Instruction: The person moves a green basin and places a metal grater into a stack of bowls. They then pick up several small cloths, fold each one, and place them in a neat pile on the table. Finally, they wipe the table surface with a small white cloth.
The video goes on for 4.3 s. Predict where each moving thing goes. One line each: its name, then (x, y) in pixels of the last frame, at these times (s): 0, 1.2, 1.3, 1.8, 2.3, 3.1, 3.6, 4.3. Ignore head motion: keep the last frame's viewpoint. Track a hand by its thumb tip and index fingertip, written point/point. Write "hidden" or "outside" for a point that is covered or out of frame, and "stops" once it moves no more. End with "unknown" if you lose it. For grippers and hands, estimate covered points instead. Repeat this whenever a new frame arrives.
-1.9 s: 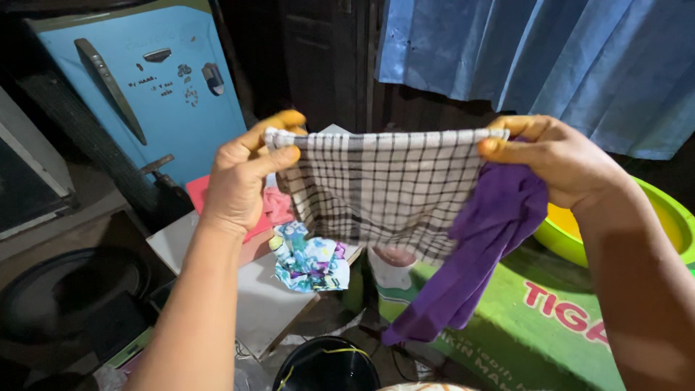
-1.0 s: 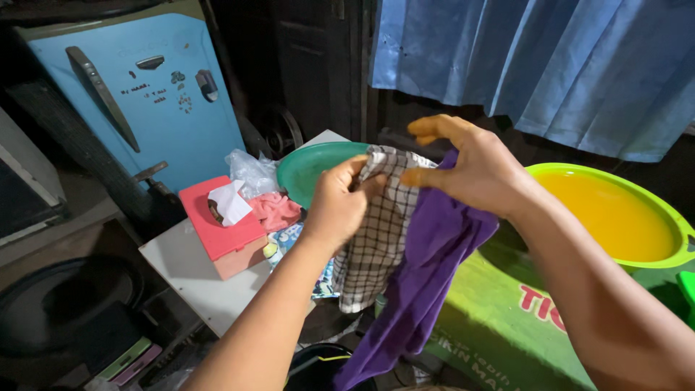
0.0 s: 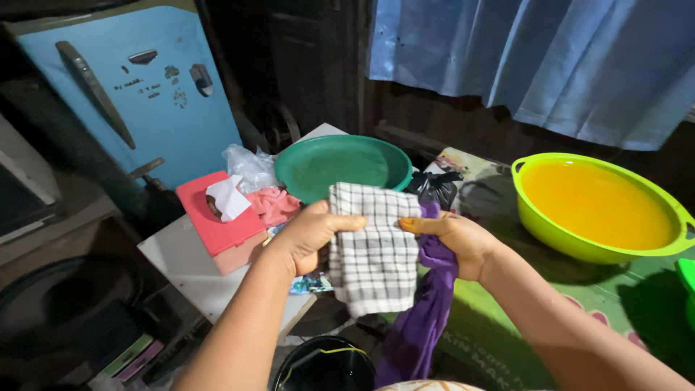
black and white checkered cloth: (374, 248) (361, 251) (363, 236) (412, 159) (421, 179) (435, 181) stops
purple cloth: (426, 304) (409, 294) (406, 283) (404, 246) (403, 256) (377, 218) (428, 246) (478, 239)
blue floral cloth: (306, 279) (306, 279) (306, 279) (313, 230) (306, 249) stops
left hand: (364, 221)/(373, 211) (349, 235)/(341, 220) (344, 222)/(336, 216) (328, 205)/(321, 205) (356, 196)/(348, 197) (382, 199)/(383, 183) (439, 189)/(431, 176) (395, 229)/(397, 227)
right hand: (412, 222)/(390, 222) (382, 248)/(376, 246) (384, 231)/(380, 231) (423, 172)/(421, 176) (422, 192)/(419, 198) (426, 129)/(416, 139) (446, 154)/(445, 147) (590, 63)/(577, 75)

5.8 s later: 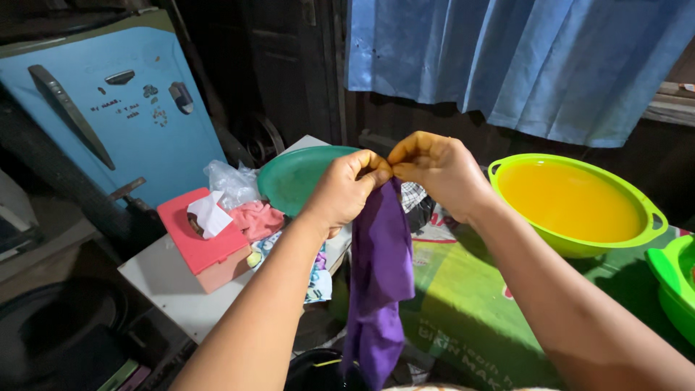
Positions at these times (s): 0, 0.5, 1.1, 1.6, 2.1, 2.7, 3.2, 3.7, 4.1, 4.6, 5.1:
purple cloth: (380, 266) (364, 240) (352, 244) (375, 230) (391, 298) (361, 269) (380, 246) (401, 245) (408, 243) (392, 235) (383, 224)
left hand: (389, 174)/(392, 174) (366, 155)/(368, 157) (294, 169)/(294, 169) (283, 161)/(284, 152) (359, 215)/(374, 213) (356, 223)/(377, 229) (334, 208)/(337, 200) (340, 212)/(353, 217) (348, 221)/(361, 223) (315, 192)/(322, 190) (316, 180)/(317, 170)
right hand: (399, 172)/(396, 159) (401, 267)/(386, 269) (422, 213)/(429, 188) (457, 161)/(447, 153) (413, 185)/(406, 182) (410, 214)/(398, 200) (442, 186)/(433, 173) (431, 188)/(423, 166) (441, 172)/(433, 148) (447, 186)/(440, 163) (446, 173)/(441, 168)

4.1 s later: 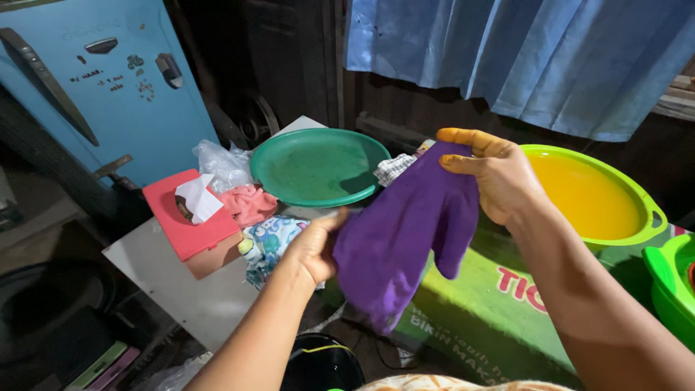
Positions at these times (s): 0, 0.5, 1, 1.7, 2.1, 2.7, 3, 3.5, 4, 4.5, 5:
purple cloth: (407, 234) (390, 225) (382, 213) (384, 202) (394, 248) (421, 227) (400, 249) (402, 222) (407, 201) (400, 159) (396, 173)
left hand: (346, 208)/(359, 211) (312, 177)/(319, 175) (314, 165)/(315, 154) (312, 165)/(317, 157) (408, 216)/(401, 177) (399, 222)/(407, 184) (387, 216)/(397, 215) (370, 179)/(386, 189) (391, 188)/(376, 176) (393, 166)/(385, 156) (361, 180)/(357, 179)
right hand: (445, 161)/(438, 135) (451, 175)/(445, 151) (450, 161)/(445, 157) (465, 158)/(463, 158) (404, 180)/(405, 158) (424, 159)/(414, 156) (439, 171)/(404, 194) (437, 197)/(418, 164) (416, 183)/(409, 173) (417, 153)/(411, 141) (410, 165)/(407, 154)

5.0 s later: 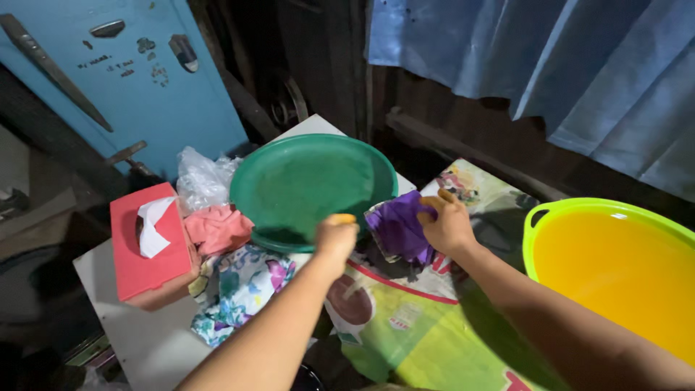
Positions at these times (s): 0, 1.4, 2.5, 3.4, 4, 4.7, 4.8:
purple cloth: (402, 225) (416, 232) stops
pink cloth: (218, 228) (216, 236) (315, 277) (379, 298) (414, 339) (367, 309) (363, 313)
left hand: (355, 227)/(352, 221) (197, 227)/(213, 212) (232, 205)/(247, 212) (377, 249)/(380, 234) (364, 286)/(374, 274) (306, 257)/(329, 243) (319, 262)/(338, 259)
right hand: (422, 216)/(421, 200) (245, 275)/(261, 233) (425, 283)/(421, 271) (435, 273)/(457, 192) (429, 274)/(405, 265) (400, 305)/(382, 278) (388, 312)/(374, 285)

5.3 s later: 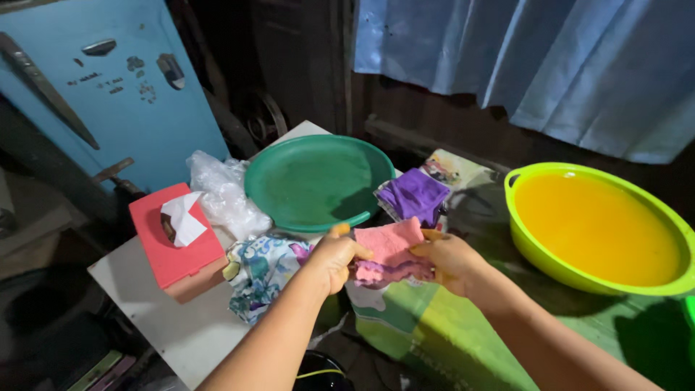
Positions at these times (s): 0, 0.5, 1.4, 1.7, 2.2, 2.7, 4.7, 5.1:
pink cloth: (389, 250) (412, 193) (414, 199) stops
dark green shallow basin: (319, 182) (319, 182) (310, 182) (301, 163) (389, 74) outside outside outside
left hand: (367, 252)/(361, 227) (381, 193)/(390, 177) (318, 218)/(319, 223) (312, 198)/(311, 200) (366, 163)/(363, 159) (532, 256)/(528, 252) outside outside
right hand: (411, 248)/(401, 237) (431, 208)/(426, 191) (428, 201)/(428, 190) (433, 206)/(433, 195) (460, 193)/(461, 185) (660, 319)/(664, 320) outside outside

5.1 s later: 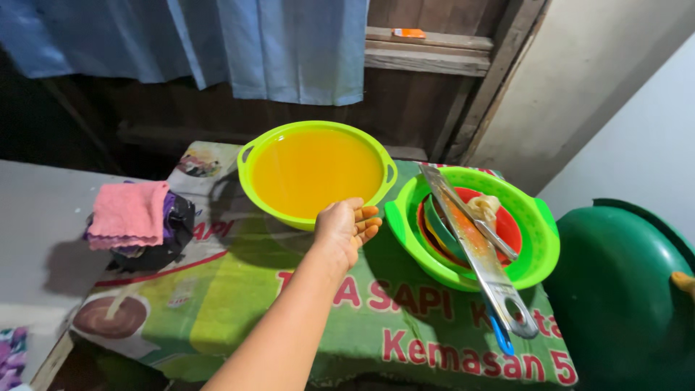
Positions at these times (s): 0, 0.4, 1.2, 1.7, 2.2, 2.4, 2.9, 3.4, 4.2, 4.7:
dark green shallow basin: (624, 299) (596, 307) hidden hidden hidden hidden hidden hidden hidden hidden
blue floral cloth: (11, 356) (11, 356) (11, 356) (11, 356) (11, 356) (11, 356) (11, 356) (11, 356) outside outside
left hand: (359, 202)/(361, 202) (356, 229)/(358, 230) (356, 256)/(355, 255) (363, 250)/(361, 248) (364, 241)/(362, 239) (362, 229)/(361, 227) (306, 226)/(307, 223) (220, 267)/(226, 253) outside outside
right hand: (677, 272)/(669, 270) (633, 285)/(624, 285) (542, 316)/(536, 324) (536, 311)/(531, 321) (578, 272)/(574, 278) (579, 223)/(575, 228) (380, 226)/(380, 217) (251, 260)/(238, 244) (110, 274)/(109, 270) (81, 276)/(87, 274)

